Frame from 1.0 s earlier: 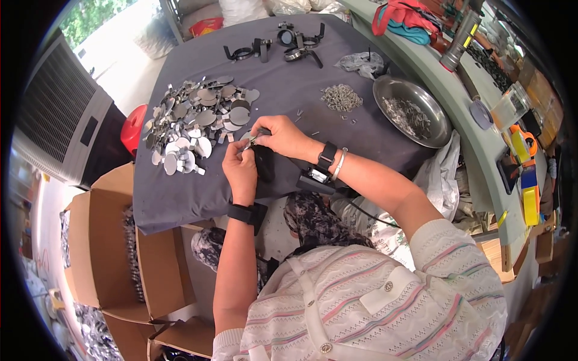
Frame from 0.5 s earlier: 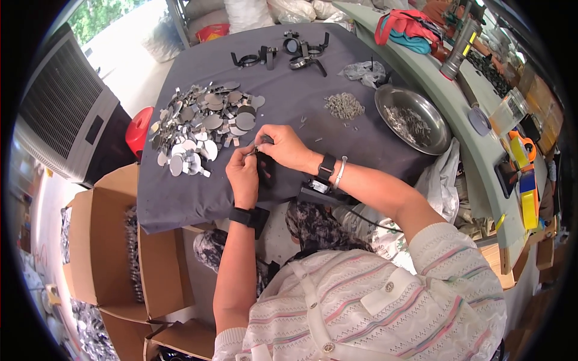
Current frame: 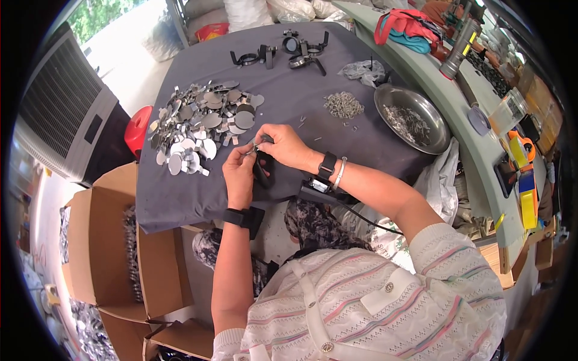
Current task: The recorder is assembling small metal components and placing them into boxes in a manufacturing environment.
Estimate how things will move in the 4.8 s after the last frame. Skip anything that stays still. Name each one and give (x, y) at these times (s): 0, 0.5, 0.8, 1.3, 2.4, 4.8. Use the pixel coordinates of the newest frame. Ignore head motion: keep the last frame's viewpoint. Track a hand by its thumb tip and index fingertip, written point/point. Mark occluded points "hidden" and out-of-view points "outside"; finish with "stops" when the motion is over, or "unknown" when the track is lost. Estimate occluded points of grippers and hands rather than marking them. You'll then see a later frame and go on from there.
black ring clamp with metal disc: (260, 156) (261, 156) (258, 153) (261, 149) (250, 163) (279, 60)
left hand: (252, 153)/(256, 146) (254, 153)/(256, 146) (251, 152)/(254, 145) (250, 152)/(251, 154) (253, 165)/(245, 167) unknown

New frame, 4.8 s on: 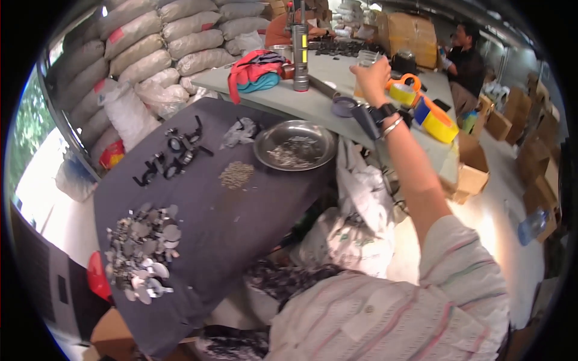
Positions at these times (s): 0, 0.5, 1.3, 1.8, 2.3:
clear drinking jar: (366, 72) (378, 77) (333, 70) (223, 231) (260, 344)
right hand: (356, 67)/(383, 57) (363, 81)/(385, 74) (322, 72)/(344, 49) (260, 276)/(186, 203) outside/(181, 354)

